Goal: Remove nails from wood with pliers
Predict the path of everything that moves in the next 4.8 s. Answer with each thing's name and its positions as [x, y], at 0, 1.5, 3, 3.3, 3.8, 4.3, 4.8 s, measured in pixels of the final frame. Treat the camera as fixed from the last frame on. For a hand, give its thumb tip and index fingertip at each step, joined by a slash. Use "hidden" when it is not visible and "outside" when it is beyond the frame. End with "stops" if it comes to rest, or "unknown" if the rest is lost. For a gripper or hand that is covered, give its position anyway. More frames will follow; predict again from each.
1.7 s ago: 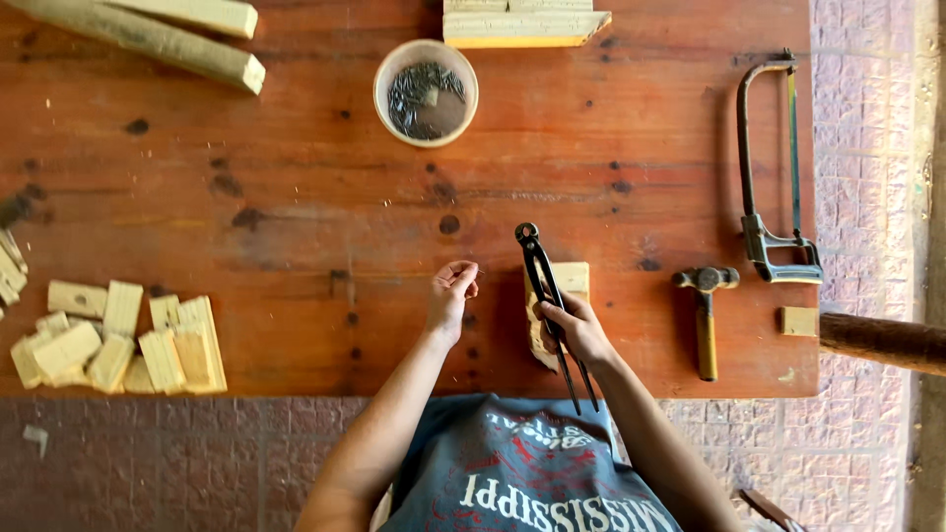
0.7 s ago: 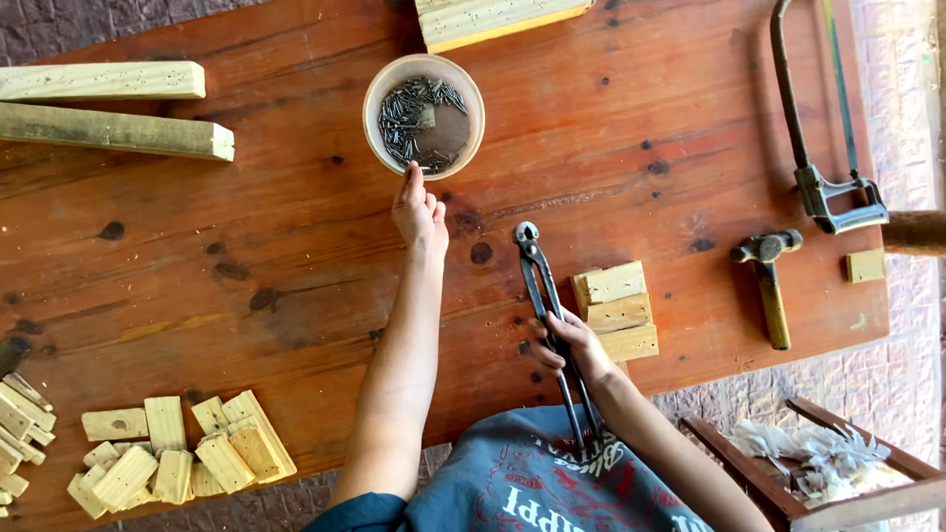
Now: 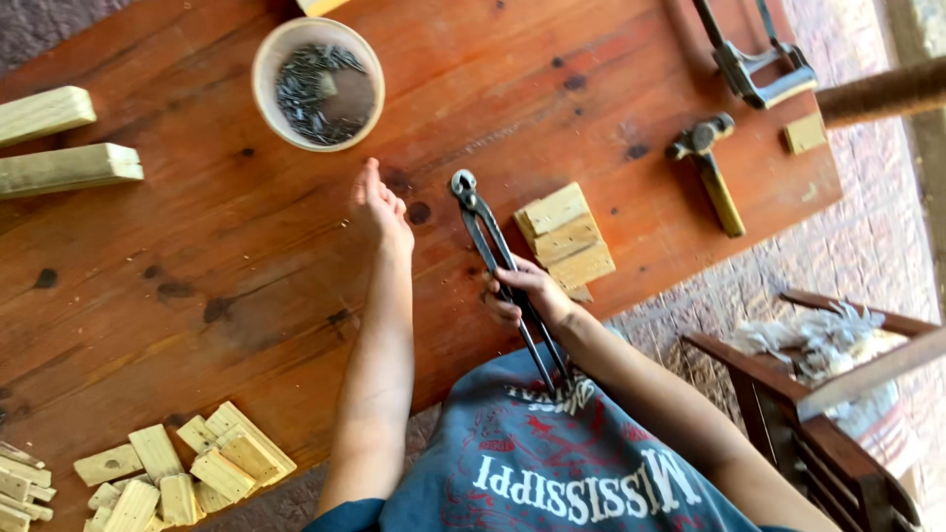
black metal pincers: [500, 266] [632, 360] [629, 342] [649, 333] [646, 346] [646, 345] [628, 362]
left hand: [371, 160]/[379, 170] [564, 269]/[534, 217] [579, 278]/[545, 207] stops
right hand: [497, 275]/[490, 273] [620, 357]/[619, 358] [612, 325]/[612, 328] [641, 328]/[634, 341] [626, 349]/[621, 350] [636, 342]/[616, 346] [617, 360]/[607, 357]

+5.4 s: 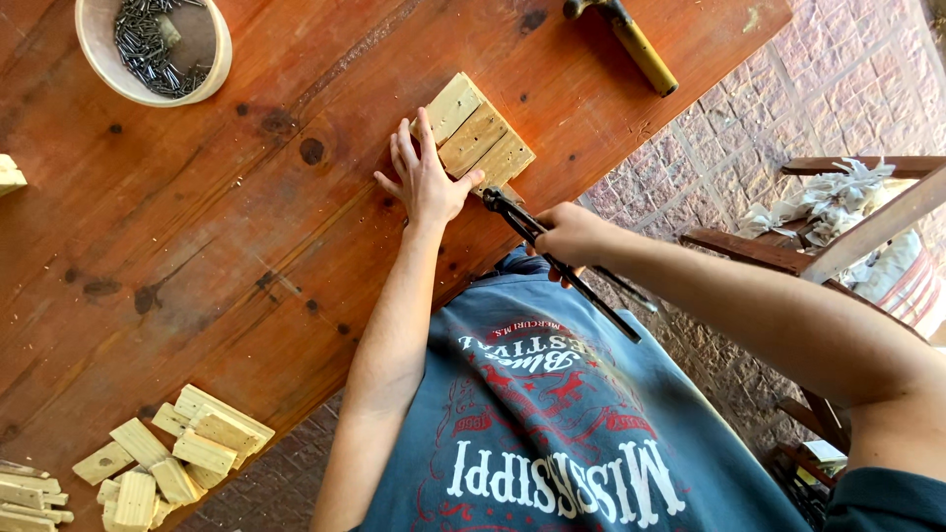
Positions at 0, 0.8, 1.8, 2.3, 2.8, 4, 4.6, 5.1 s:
black metal pincers: [551, 248] [568, 229] [557, 233] [591, 253] [591, 230] [432, 144] [360, 119] [387, 107]
small metal nail: hidden hidden hidden [484, 187] [496, 173] hidden [165, 96] [168, 100]
left hand: [486, 175]/[420, 112] [482, 172]/[418, 109] [483, 170]/[420, 106] [485, 173]/[411, 113] [489, 160]/[497, 156] [330, 139]/[338, 139] [168, 94]/[176, 95] [175, 104]/[172, 100]
right hand: [539, 246]/[532, 247] [554, 229]/[549, 234] [540, 215]/[538, 233] [567, 254]/[552, 257] [601, 247]/[566, 231] [418, 141]/[411, 148] [350, 116]/[335, 119] [375, 87]/[356, 89]

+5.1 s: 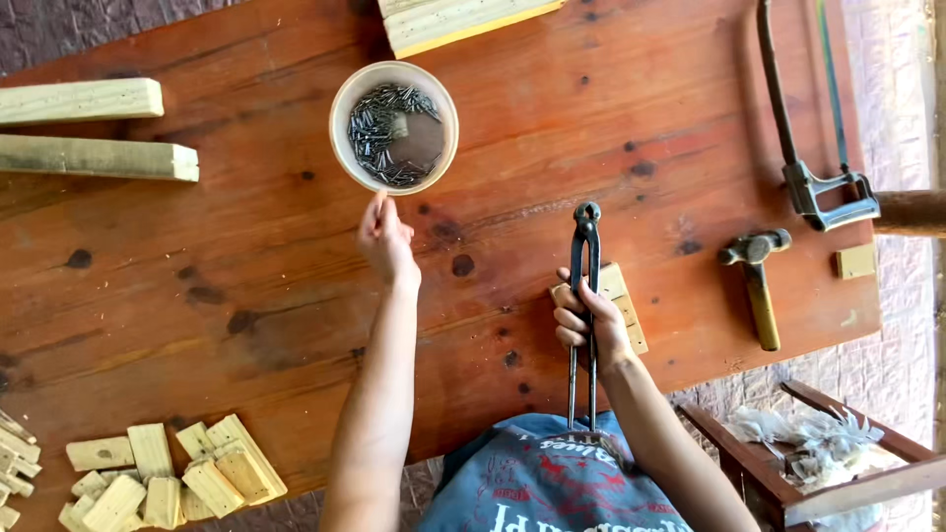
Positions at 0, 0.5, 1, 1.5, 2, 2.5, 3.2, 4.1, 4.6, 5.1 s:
black metal pincers: [584, 303] [713, 331] [734, 333] [718, 304] [705, 294] [694, 282] stops
small wooden slat with nail holes: [631, 340] [631, 340] [631, 340] [631, 340] [631, 340] [631, 340] [626, 349] [468, 398] [323, 456] [275, 472]
left hand: [389, 198]/[383, 189] [567, 350]/[563, 347] [606, 367]/[572, 354] [637, 376]/[587, 350] [633, 371]/[587, 340] [613, 369]/[586, 347] [609, 373]/[590, 355] [458, 434]/[443, 427] [329, 503]/[319, 495] [289, 518]/[280, 510]
right hand: [581, 282]/[559, 271] [732, 325]/[700, 306] [771, 322]/[717, 327] [727, 318]/[719, 300] [712, 314]/[730, 295] [696, 305]/[721, 287] [661, 360]/[658, 341] [499, 393]/[493, 381] [332, 435]/[324, 424] [275, 458]/[265, 446]

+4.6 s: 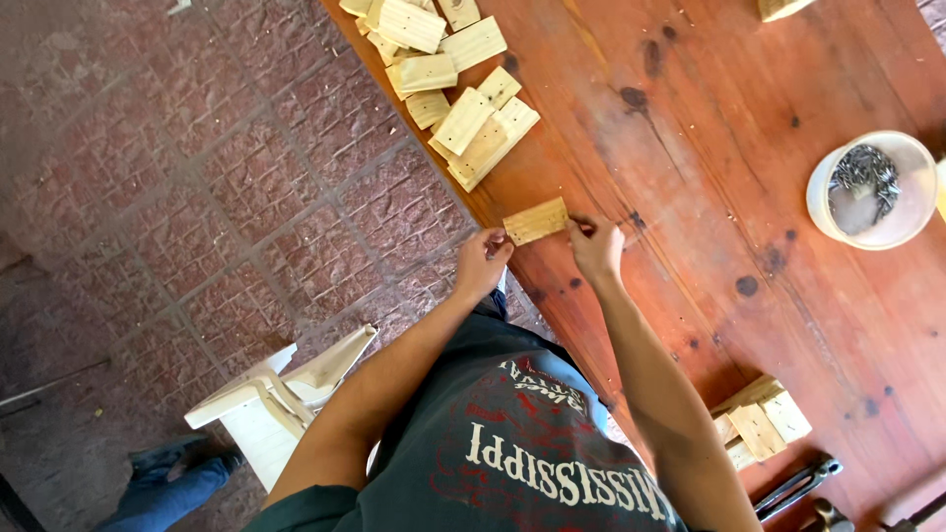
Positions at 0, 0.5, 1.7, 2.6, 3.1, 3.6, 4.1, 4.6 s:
black metal pincers: [795, 489] [795, 489] [795, 489] [795, 489] [798, 496] [771, 497] outside outside
small wooden slat with nail holes: [535, 222] [497, 180] stops
left hand: [512, 246]/[504, 232] [483, 212]/[472, 198] [570, 283]/[570, 275] [746, 394]/[760, 413] [778, 427]/[779, 420] [845, 472]/[852, 445] [826, 479]/[849, 453] [823, 477]/[849, 464]
right hand: [568, 225]/[571, 214] [522, 176]/[524, 162] [609, 280]/[608, 271] outside [785, 527]/outside [774, 517]/[796, 524] outside outside

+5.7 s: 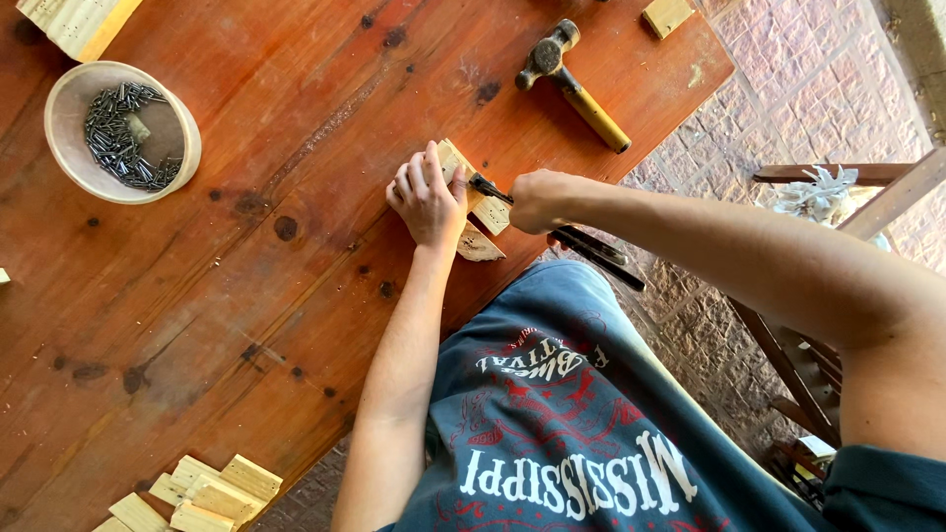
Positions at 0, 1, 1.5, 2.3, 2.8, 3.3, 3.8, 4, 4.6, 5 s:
black metal pincers: [550, 229] [549, 214] [571, 220] [553, 234] [518, 244] [472, 260] [447, 252] [453, 254] [442, 250] [506, 239]
small metal nail: hidden hidden hidden [462, 201] [412, 244] [347, 276] [167, 213] [147, 201] [149, 187] hidden
left hand: [462, 166]/[432, 145] [465, 165]/[433, 144] [458, 166]/[430, 144] [420, 217]/[417, 209] [409, 248]/[410, 239] [342, 276]/[347, 273] [163, 219]/[168, 213] [147, 204]/[153, 198] [167, 191]/[152, 184] [362, 232]/[352, 221]
right hand: [522, 218]/[533, 228] [524, 203]/[533, 218] [554, 215]/[544, 223] [544, 244]/[521, 240] [513, 268]/[486, 262] [462, 288]/[436, 283] [419, 279]/[395, 247] [423, 274]/[401, 239] [412, 273]/[396, 232] [477, 255]/[469, 211]

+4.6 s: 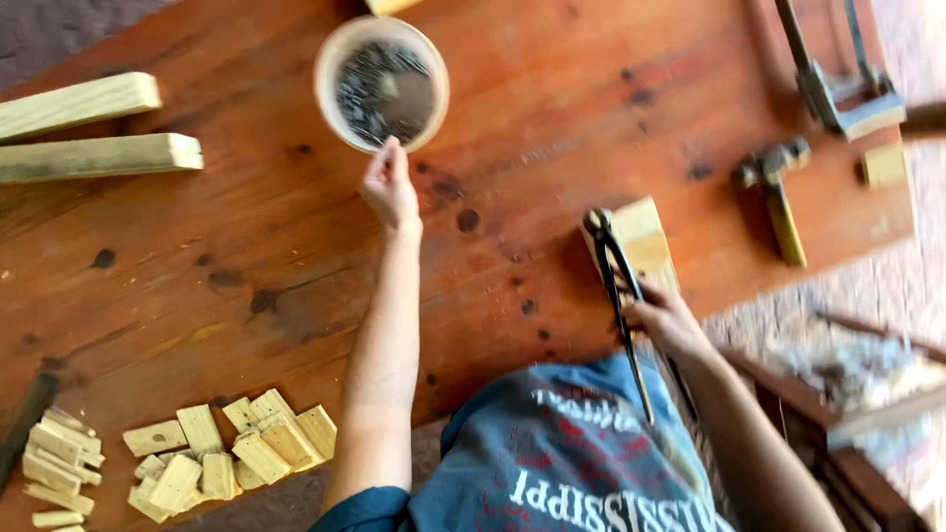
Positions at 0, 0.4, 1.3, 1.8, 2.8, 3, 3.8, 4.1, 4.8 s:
black metal pincers: [627, 299] [703, 315] [724, 339] [713, 326] [736, 325] [723, 316] [726, 329] [724, 322] [721, 312]
left hand: [402, 149]/[392, 138] [561, 255]/[560, 242] [629, 282]/[622, 260] [637, 285]/[630, 261] [648, 283]/[639, 259] [645, 282]/[640, 259] [640, 281]/[635, 259] [660, 277]/[666, 254] [639, 281]/[645, 290]
right hand: [619, 315]/[610, 270] [694, 324]/[690, 279] [700, 332]/[688, 327] [690, 312]/[675, 310] [713, 316]/[704, 319] [692, 309]/[680, 309] [720, 333]/[703, 312] [723, 333]/[707, 307] [721, 320]/[695, 310]

